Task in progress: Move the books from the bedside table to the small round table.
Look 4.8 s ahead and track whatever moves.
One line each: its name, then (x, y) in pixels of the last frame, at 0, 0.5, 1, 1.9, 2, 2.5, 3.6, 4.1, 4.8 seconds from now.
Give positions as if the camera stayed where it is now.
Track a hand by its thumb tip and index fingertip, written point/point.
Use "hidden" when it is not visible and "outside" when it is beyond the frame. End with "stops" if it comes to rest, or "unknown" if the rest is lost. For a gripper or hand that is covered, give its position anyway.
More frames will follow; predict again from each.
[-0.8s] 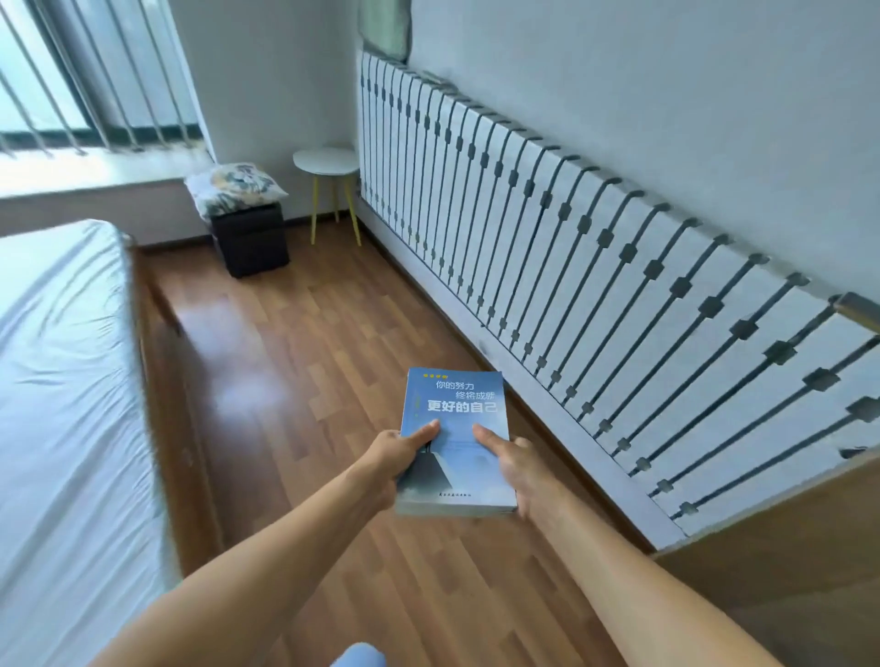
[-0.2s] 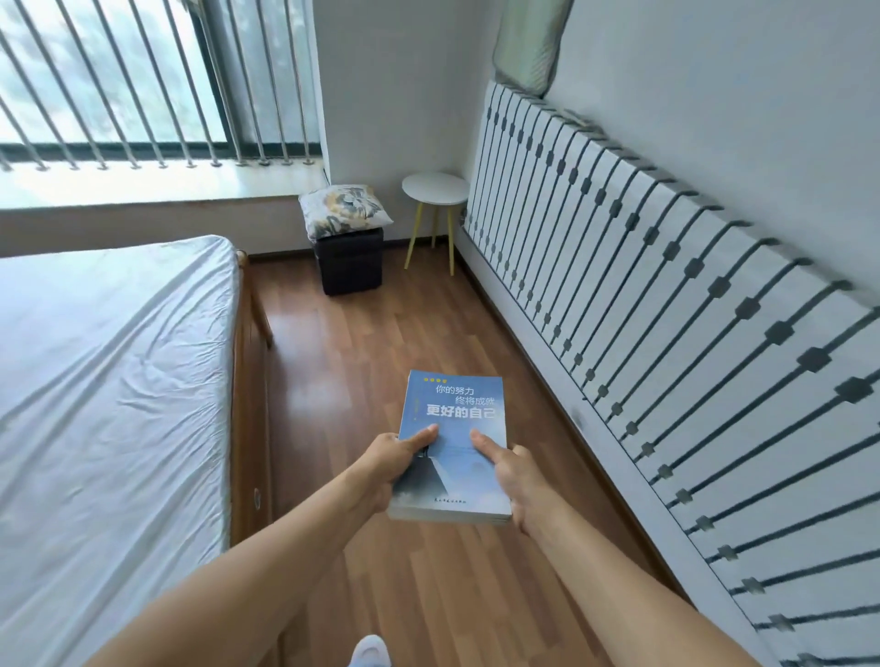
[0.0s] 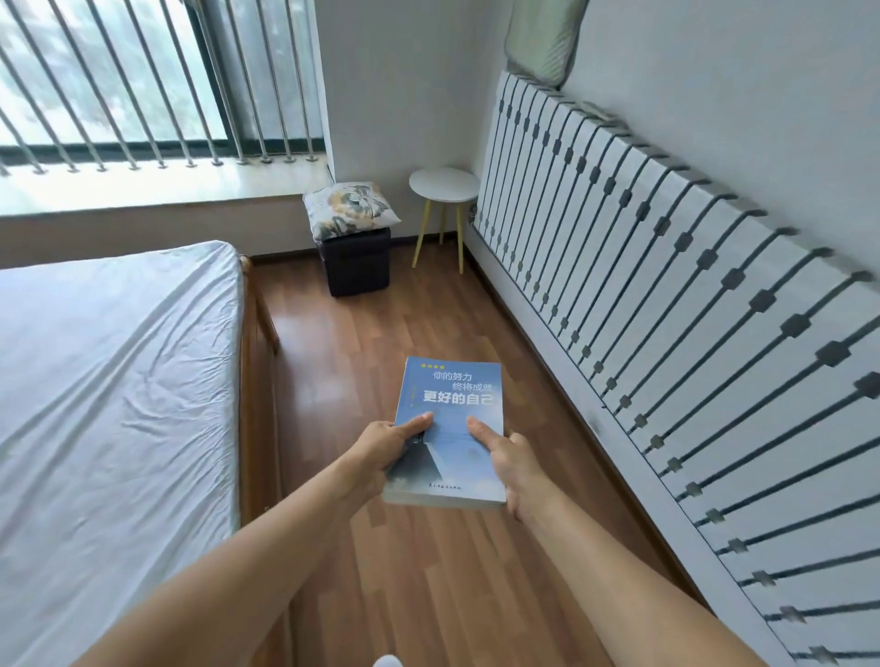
stack of books with blue cover: (448, 429) (440, 333) (441, 242) (417, 170) (418, 165) (427, 144) (429, 142) (440, 161) (445, 174)
left hand: (437, 417)/(436, 435) (427, 322)/(427, 337) (428, 234)/(428, 251) (408, 161)/(406, 172) (408, 157)/(406, 167) (419, 135)/(417, 146) (421, 136)/(420, 141) (432, 156)/(432, 161) (437, 169)/(439, 170)
right hand: (463, 419)/(473, 435) (451, 317)/(459, 332) (448, 232)/(454, 251) (423, 164)/(426, 177) (424, 160)/(427, 174) (432, 139)/(434, 151) (432, 141)/(432, 149) (442, 160)/(444, 164) (444, 176)/(446, 178)

